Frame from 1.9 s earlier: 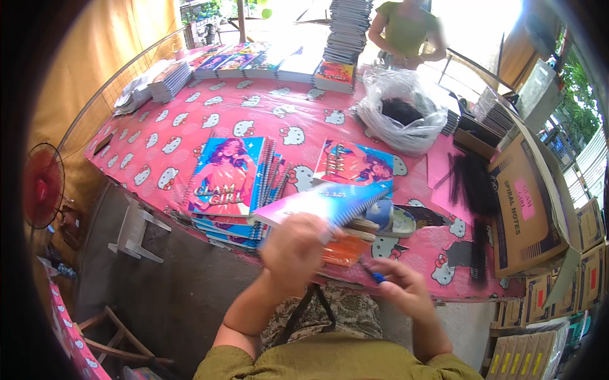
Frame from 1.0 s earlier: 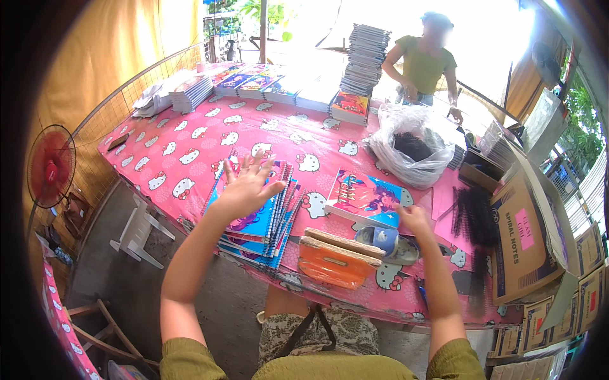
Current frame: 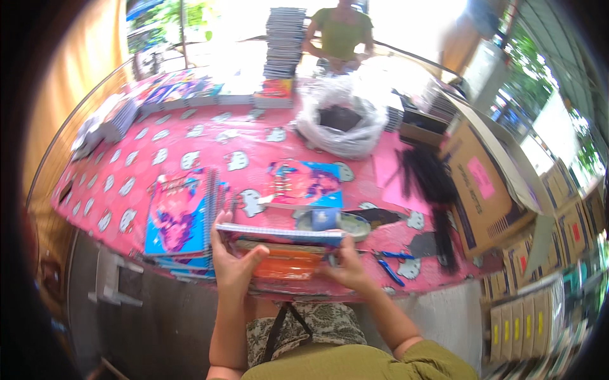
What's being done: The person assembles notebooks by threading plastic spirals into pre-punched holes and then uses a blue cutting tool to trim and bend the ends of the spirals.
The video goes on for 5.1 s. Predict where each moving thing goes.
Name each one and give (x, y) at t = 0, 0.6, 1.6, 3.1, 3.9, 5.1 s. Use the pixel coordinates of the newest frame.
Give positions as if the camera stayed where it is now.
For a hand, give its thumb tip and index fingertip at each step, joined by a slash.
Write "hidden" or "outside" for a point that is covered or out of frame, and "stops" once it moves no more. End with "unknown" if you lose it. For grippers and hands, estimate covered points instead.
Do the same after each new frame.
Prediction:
Glam Girl notebook: (282, 234) (286, 232) (284, 233) (286, 237) (286, 236) (294, 235)
blue slide sandal: (333, 224) (333, 224) (333, 224) (372, 197) (374, 197) (313, 202)
black plastic spiral coil: hidden hidden (364, 234) (342, 244) (342, 244) (300, 239)
left hand: (268, 248)/(221, 211) (330, 247)/(326, 211) (334, 242)/(328, 230) (329, 248)/(316, 238) (296, 242)/(278, 230) (263, 231)/(248, 213)
right hand: (316, 267)/(327, 231) (435, 218)/(438, 217) (363, 236)/(358, 226) (364, 219)/(362, 206) (330, 224)/(329, 206) (312, 226)/(305, 208)

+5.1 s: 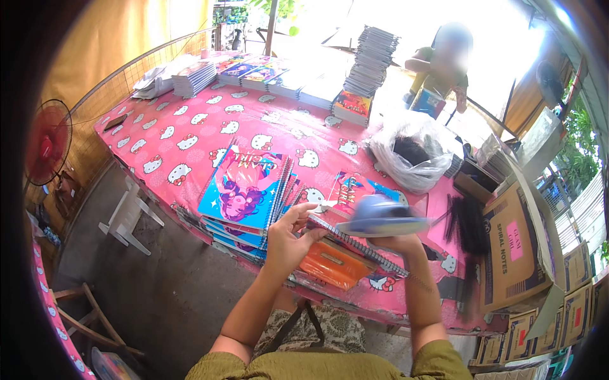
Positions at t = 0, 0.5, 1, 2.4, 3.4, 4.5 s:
Glam Girl notebook: (350, 242) (358, 245) (324, 239) (250, 183) stops
Glam Girl notebook: (362, 193) (362, 193) (362, 193) (362, 193) (373, 202) (342, 241)
blue slide sandal: (383, 218) (381, 224) (384, 239) stops
black plastic spiral coil: (362, 247) (366, 243) (369, 245) (284, 192) stops
left hand: (326, 230)/(318, 209) (324, 231)/(322, 220) (356, 278)/(359, 262) (210, 208)/(246, 202) outside (328, 244)/(298, 201)
right hand: (369, 239)/(369, 222) (380, 250)/(389, 233) (412, 304)/(426, 289) (422, 268)/(431, 257) (384, 215)/(397, 220) (349, 289)/(378, 256)

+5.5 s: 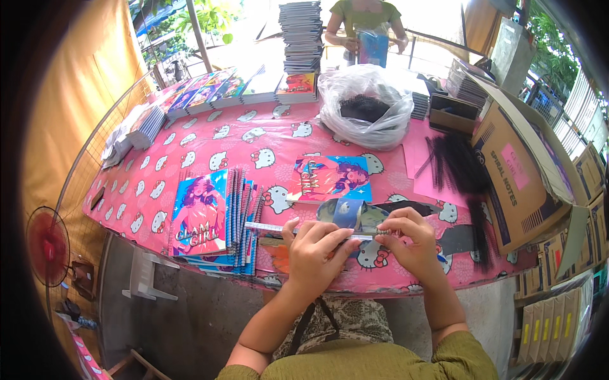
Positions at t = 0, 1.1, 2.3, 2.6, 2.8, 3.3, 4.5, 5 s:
Glam Girl notebook: (309, 234) (300, 238) (295, 240) (295, 240) (295, 238) (286, 242) (307, 233) (306, 241)
blue slide sandal: (350, 215) (350, 215) (355, 215) (421, 198) (377, 212) (366, 201) (294, 199) (362, 220)
black plastic spiral coil: (388, 233) (378, 243) (370, 244) (370, 244) (370, 244) (370, 244) (329, 224) (326, 232)
left hand: (356, 243)/(348, 233) (354, 248)/(346, 236) (357, 251)/(345, 228) (349, 250)/(333, 238) (349, 254)/(334, 238) (322, 243)/(301, 234) (277, 232)/(265, 215) (280, 229)/(270, 222)
right hand: (378, 238)/(381, 226) (372, 250)/(372, 233) (378, 227)/(377, 214) (388, 214)/(381, 200) (381, 218)/(381, 204) (358, 222)/(358, 206) (317, 209)/(301, 185) (374, 246)/(379, 223)

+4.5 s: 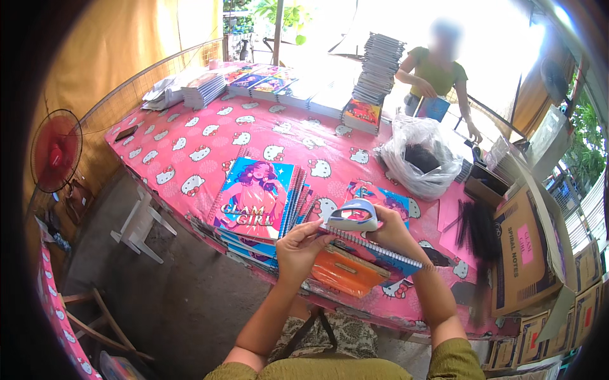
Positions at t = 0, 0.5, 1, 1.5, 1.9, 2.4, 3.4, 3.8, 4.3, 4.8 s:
Glam Girl notebook: (369, 250) (375, 256) (353, 248) (354, 248) (358, 246) (222, 170) (258, 203) stops
Glam Girl notebook: (381, 199) (381, 199) (381, 199) (381, 199) (381, 199) (381, 199) (406, 252) (363, 251) (376, 248) (376, 248)
blue-handled cutting pliers: (437, 299) (437, 299) (434, 296) (408, 302) (392, 313) (426, 299) stops
blue slide sandal: (354, 217) (384, 249) stops
black plastic spiral coil: (379, 248) (381, 254) (384, 265) (386, 263) (390, 261) (251, 187) (294, 212) stops
left hand: (327, 240)/(322, 221) (340, 238)/(332, 229) (363, 290)/(369, 280) (361, 291)/(369, 284) (361, 289)/(369, 286) (176, 135)/(175, 126) (349, 239)/(347, 225) (335, 256)/(297, 215) (409, 328)/(413, 333) outside
right hand: (365, 232)/(358, 207) (395, 280)/(406, 261) (417, 307)/(426, 294) (377, 320)/(391, 298) (383, 310)/(370, 308) (418, 272)/(428, 264) (414, 264)/(420, 256) (368, 292)/(391, 261) (479, 275)/(487, 275) (483, 280)/(488, 282)

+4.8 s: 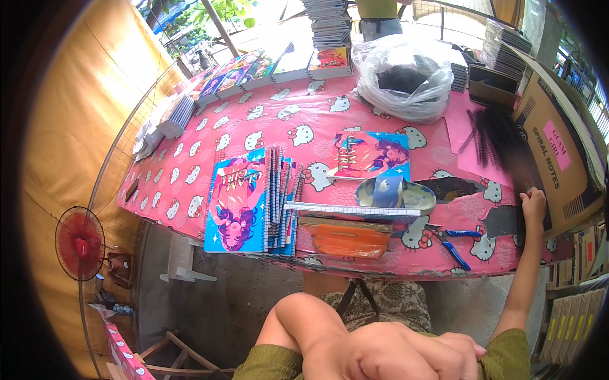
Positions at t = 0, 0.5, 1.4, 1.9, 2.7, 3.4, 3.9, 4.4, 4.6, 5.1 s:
Glam Girl notebook: (350, 211) (350, 211) (350, 214) (350, 214) (309, 209) (353, 213) (354, 214) (349, 212) (353, 214) (355, 213)
blue slide sandal: (395, 195) (395, 195) (395, 195) (395, 195) (395, 195) (395, 195) (396, 187) (423, 200) (443, 183) (388, 179)
black plastic spiral coil: hidden hidden (422, 217) (412, 219) (420, 212) (412, 215) (419, 217) (419, 217) (419, 217) (402, 218)
left hand: outside outside/(468, 371) (401, 224)/(392, 216) (395, 227)/(388, 214) outside/(334, 332) (387, 225)/(371, 216) (388, 222)/(374, 208) (382, 227)/(369, 206) (356, 221)/(340, 200) (336, 218)/(307, 195)
right hand: (522, 195)/(529, 196) (523, 183)/(525, 178) (422, 223)/(418, 214) (408, 223)/(414, 214) (411, 218)/(416, 207) (418, 219)/(421, 205) (417, 216)/(423, 197) (422, 200)/(418, 182) (417, 198)/(412, 181) (391, 204)/(375, 183)

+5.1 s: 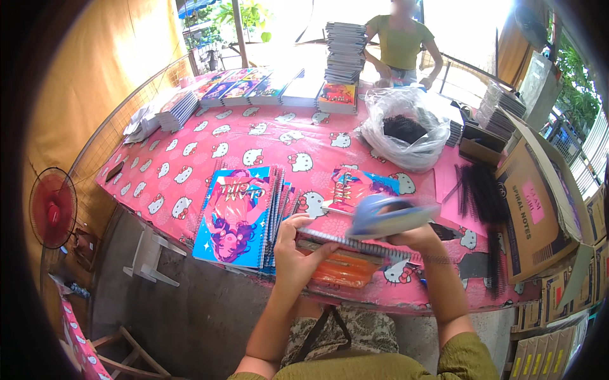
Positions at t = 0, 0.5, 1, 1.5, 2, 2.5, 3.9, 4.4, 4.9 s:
Glam Girl notebook: (352, 243) (357, 243) (363, 245) (335, 239) (342, 238) (247, 180) (244, 205) stops
Glam Girl notebook: (364, 189) (364, 189) (364, 189) (364, 189) (364, 189) (364, 189) (367, 188) (398, 244) (347, 240)
blue-handled cutting pliers: (422, 276) (422, 276) (422, 276) (431, 285) (394, 297) (438, 285) stops
blue slide sandal: (390, 217) (345, 213) (408, 239) stops
black plastic spiral coil: (390, 253) (379, 247) (371, 242) (376, 241) (379, 248) (194, 166) (212, 199) stops
left hand: (333, 245)/(309, 219) (313, 236)/(303, 217) (321, 231)/(317, 221) (366, 284)/(368, 277) (356, 280)/(358, 277) (183, 220)/(183, 237) (352, 264)/(338, 225) (346, 243)/(337, 240) (329, 249)/(278, 203)
right hand: (385, 240)/(373, 219) (362, 220)/(353, 204) (412, 254)/(418, 241) (429, 296)/(440, 276) (384, 313)/(389, 286) (429, 295)/(439, 281) (386, 186)/(390, 171) (423, 234)/(450, 207) (371, 277)/(385, 248)

